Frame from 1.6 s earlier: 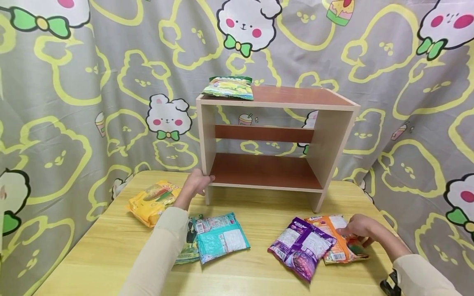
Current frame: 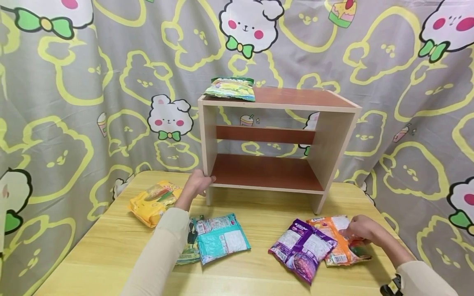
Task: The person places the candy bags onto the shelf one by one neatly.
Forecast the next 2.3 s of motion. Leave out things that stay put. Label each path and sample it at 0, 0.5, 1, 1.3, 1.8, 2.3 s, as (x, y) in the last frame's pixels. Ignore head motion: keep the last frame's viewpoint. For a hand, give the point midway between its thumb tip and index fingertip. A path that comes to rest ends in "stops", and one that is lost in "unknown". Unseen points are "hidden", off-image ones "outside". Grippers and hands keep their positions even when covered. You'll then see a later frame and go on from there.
orange Fox's Fruits candy bag: (339, 239) (346, 238) (357, 229) (364, 225) (369, 223) (364, 227)

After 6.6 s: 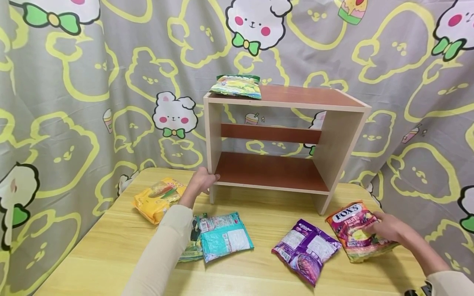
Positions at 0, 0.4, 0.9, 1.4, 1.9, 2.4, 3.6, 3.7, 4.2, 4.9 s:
orange Fox's Fruits candy bag: hidden (359, 229) (360, 226) (361, 219) (361, 215) (339, 208) (278, 184) (278, 177) (280, 138) (302, 90)

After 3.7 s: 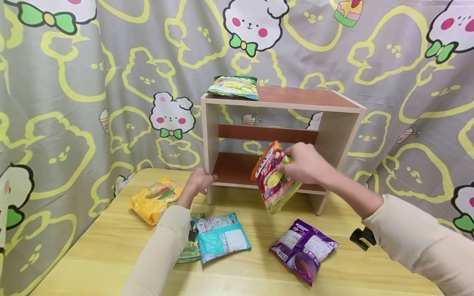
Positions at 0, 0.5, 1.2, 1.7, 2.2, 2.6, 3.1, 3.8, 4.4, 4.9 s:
orange Fox's Fruits candy bag: (275, 177) (278, 138) (299, 91) (298, 89) (294, 90) (291, 91) (290, 90) (289, 90) (288, 90) (284, 89)
right hand: (280, 168) (284, 123) (317, 76) (311, 76) (314, 87) (311, 92) (312, 94) (280, 99) (285, 105) (277, 105)

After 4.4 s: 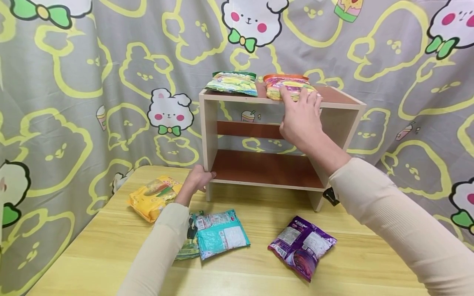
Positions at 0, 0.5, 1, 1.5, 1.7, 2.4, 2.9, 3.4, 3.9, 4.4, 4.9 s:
right hand: (285, 102) (276, 101) (272, 100) (272, 98) (272, 98) (284, 94) (298, 106) (311, 136) (317, 169) (322, 206) (323, 232)

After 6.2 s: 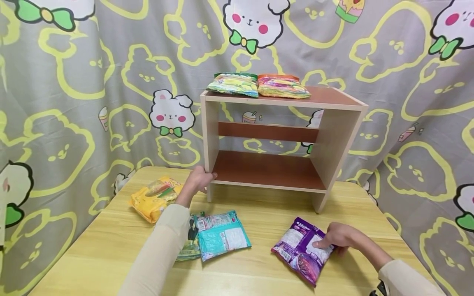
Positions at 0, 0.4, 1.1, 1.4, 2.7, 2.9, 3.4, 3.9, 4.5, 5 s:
purple Fox's Berries candy bag: (304, 249) (309, 247) (321, 234) (331, 226) (326, 237) (322, 238) (315, 237) stops
right hand: (323, 248) (325, 237) (332, 222) (337, 214) (314, 212) (307, 214) (305, 214) (318, 218) (329, 234) (327, 235)

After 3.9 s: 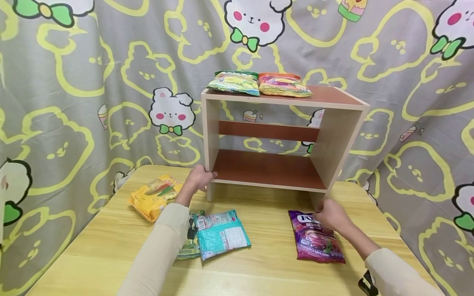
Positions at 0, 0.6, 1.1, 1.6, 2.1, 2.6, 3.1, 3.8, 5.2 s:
purple Fox's Berries candy bag: (315, 237) (315, 237) (316, 237) (316, 236) (315, 233) (316, 231) (316, 229) (313, 225) (315, 197)
right hand: (319, 217) (329, 234) (327, 234) (328, 234) (326, 233) (326, 229) (324, 225) (322, 222) (321, 190)

